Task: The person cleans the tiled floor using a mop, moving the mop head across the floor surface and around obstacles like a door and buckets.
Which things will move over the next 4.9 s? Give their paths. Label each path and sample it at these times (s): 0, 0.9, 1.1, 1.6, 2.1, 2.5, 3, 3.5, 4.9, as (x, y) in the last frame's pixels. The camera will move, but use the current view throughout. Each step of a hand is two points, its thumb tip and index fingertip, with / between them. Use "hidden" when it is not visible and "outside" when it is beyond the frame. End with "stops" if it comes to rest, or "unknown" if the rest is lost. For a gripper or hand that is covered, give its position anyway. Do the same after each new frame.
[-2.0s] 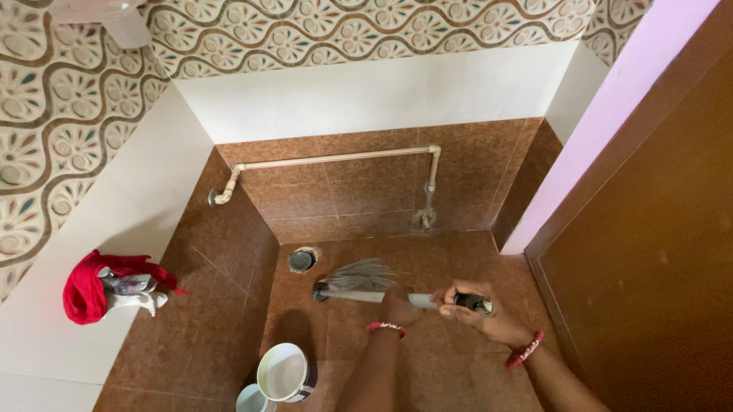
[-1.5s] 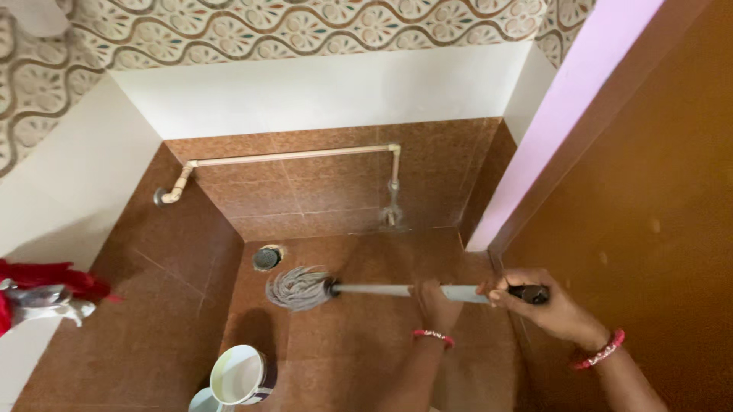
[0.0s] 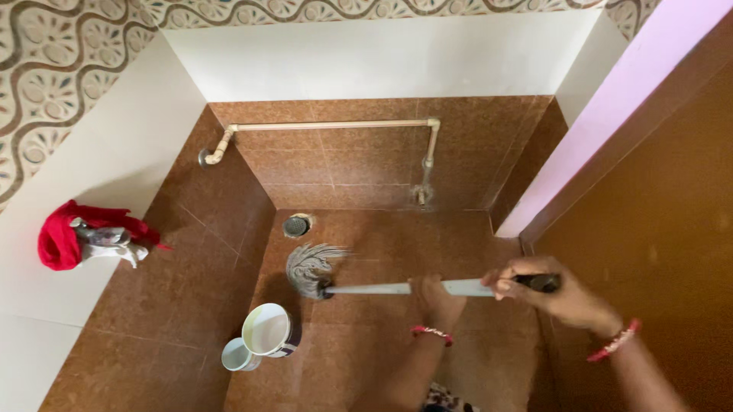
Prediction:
grey string mop with long handle: (410, 288) (457, 284) (369, 281) (423, 280) (579, 291) (468, 264) (378, 280) (516, 255) (460, 283)
left hand: (465, 289)/(449, 287) (485, 303)/(478, 290) (407, 286)/(400, 275) (461, 281)/(454, 282) (589, 324)/(584, 317) (487, 283)/(484, 277) (417, 273)/(412, 270) (545, 271)/(535, 264) (503, 298)/(498, 290)
right hand: (500, 290)/(497, 295) (530, 277)/(526, 275) (421, 293)/(424, 292) (507, 318)/(521, 315) (642, 335)/(642, 337) (512, 291)/(518, 292) (462, 261)/(462, 270) (576, 296)/(586, 298) (571, 316)/(563, 311)

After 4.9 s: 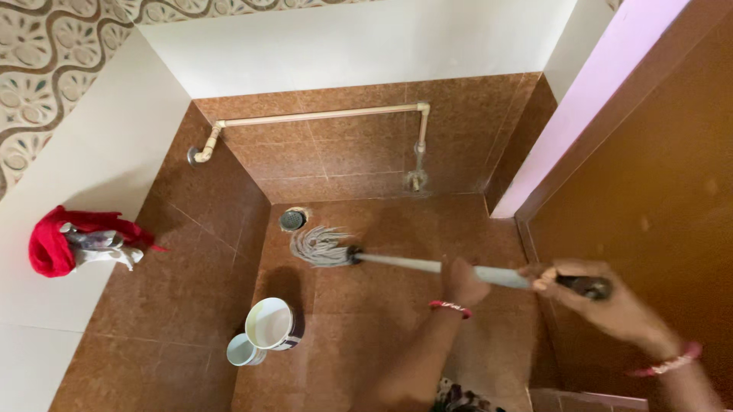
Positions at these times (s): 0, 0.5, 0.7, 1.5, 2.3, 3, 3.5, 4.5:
grey string mop with long handle: (441, 268) (591, 308) (533, 298) (396, 300) (527, 278) (353, 266) (478, 231) (350, 275)
left hand: (486, 280)/(480, 272) (637, 339)/(630, 317) (571, 321)/(563, 303) (429, 304)/(412, 292) (537, 296)/(536, 287) (387, 262)/(375, 258) (501, 250)/(495, 236) (384, 288)/(373, 274)
right hand: (543, 293)/(537, 289) (682, 316)/(682, 309) (629, 310)/(624, 294) (492, 313)/(495, 318) (599, 274)/(598, 270) (427, 233)/(424, 237) (550, 276)/(544, 266) (416, 292)/(420, 290)

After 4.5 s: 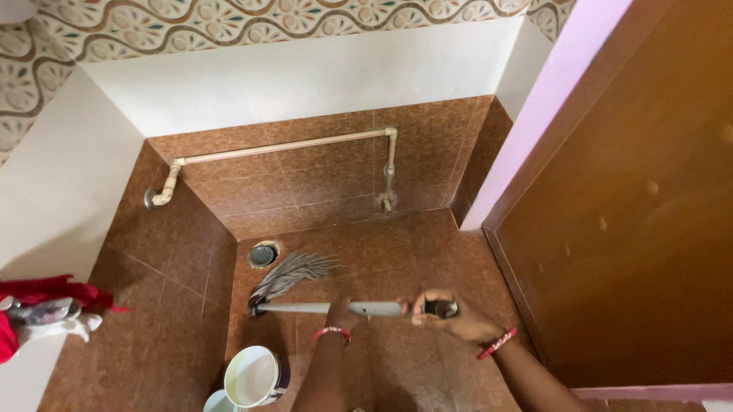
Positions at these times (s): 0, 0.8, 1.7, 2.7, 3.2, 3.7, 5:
grey string mop with long handle: (338, 308) (551, 275) (343, 324) (566, 322) (358, 315) (440, 304) (359, 343)
left hand: (371, 315)/(358, 301) (547, 293)/(559, 286) (363, 320)/(364, 314) (576, 342)/(572, 325) (380, 313)/(372, 302) (463, 306)/(454, 300) (385, 329)/(380, 324)
right hand: (415, 320)/(417, 318) (614, 284)/(620, 287) (432, 331)/(438, 332) (661, 339)/(659, 332) (428, 340)/(433, 341) (557, 324)/(554, 328) (441, 379)/(449, 374)

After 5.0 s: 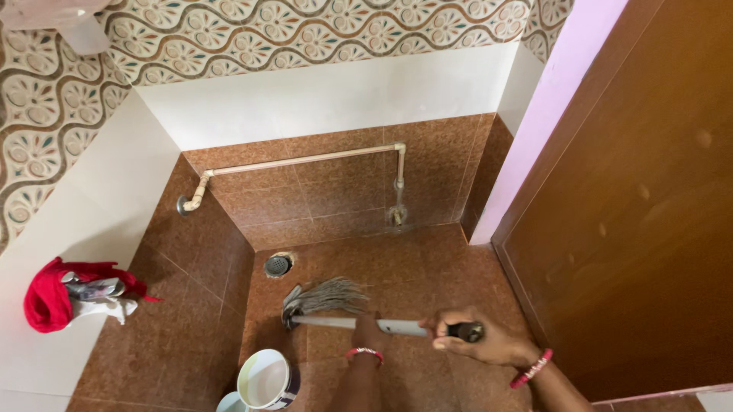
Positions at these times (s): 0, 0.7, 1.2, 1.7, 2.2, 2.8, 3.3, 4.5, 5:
grey string mop with long handle: (366, 325) (567, 315) (440, 290) (375, 318) (502, 270) (441, 271) (361, 306) (455, 286) (379, 268)
round dark drain cover: (277, 265) (277, 265) (277, 265) (277, 265) (277, 265) (277, 265) hidden (442, 246) (361, 257)
left hand: (393, 321)/(388, 317) (581, 343)/(583, 332) (452, 306)/(450, 296) (393, 314)/(391, 308) (523, 290)/(520, 290) (454, 294)/(450, 290) (383, 310)/(376, 308) (473, 303)/(467, 296) (398, 273)/(392, 267)
right hand: (436, 345)/(444, 343) (637, 341)/(645, 339) (499, 296)/(501, 295) (456, 317)/(464, 320) (576, 327)/(578, 321) (480, 313)/(488, 311) (433, 327)/(443, 324) (513, 329)/(514, 327) (481, 306)/(473, 302)

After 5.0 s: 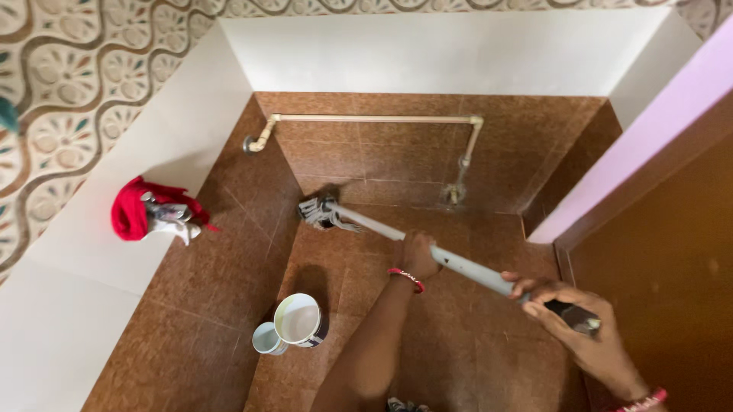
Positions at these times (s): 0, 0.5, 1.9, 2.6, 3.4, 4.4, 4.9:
grey string mop with long handle: (424, 248) (491, 237) (373, 282) (444, 260) (349, 252) (479, 292) (630, 329)
round dark drain cover: (400, 232) (313, 228) (313, 228) (313, 228) (306, 214) (345, 218) (345, 218)
left hand: (440, 257)/(435, 250) (507, 239)/(497, 240) (396, 287)/(394, 282) (469, 274)/(465, 269) (372, 261)/(369, 258) (498, 294)/(490, 291) (641, 350)/(639, 329)
right hand: (532, 313)/(524, 308) (668, 338)/(663, 336) (454, 322)/(448, 317) (524, 313)/(521, 307) (394, 291)/(397, 290) (590, 346)/(582, 341) outside

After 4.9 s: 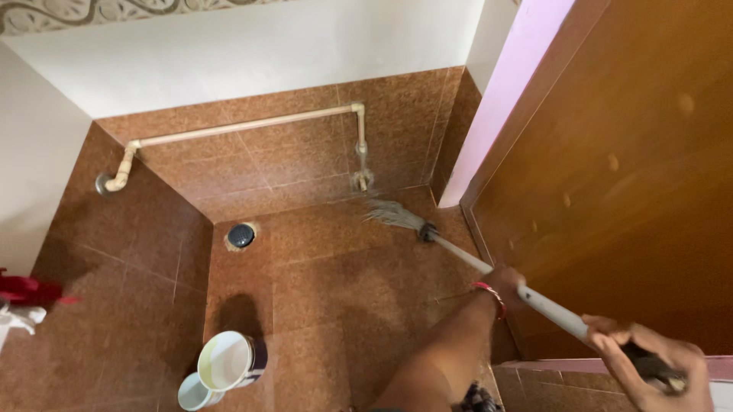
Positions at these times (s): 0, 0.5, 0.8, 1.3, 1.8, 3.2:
grey string mop with long handle: (504, 280) (350, 293) (327, 281) (434, 260) (465, 271) (541, 297)
left hand: (519, 293)/(515, 274) (394, 320)/(385, 288) (366, 300)/(347, 271) (465, 264)/(449, 262) (485, 289)/(474, 275) (572, 321)/(562, 308)
right hand: (603, 341)/(606, 346) (414, 340)/(423, 340) (404, 277)/(401, 281) (509, 296)/(524, 295) (547, 285)/(550, 289) (637, 323)/(640, 327)

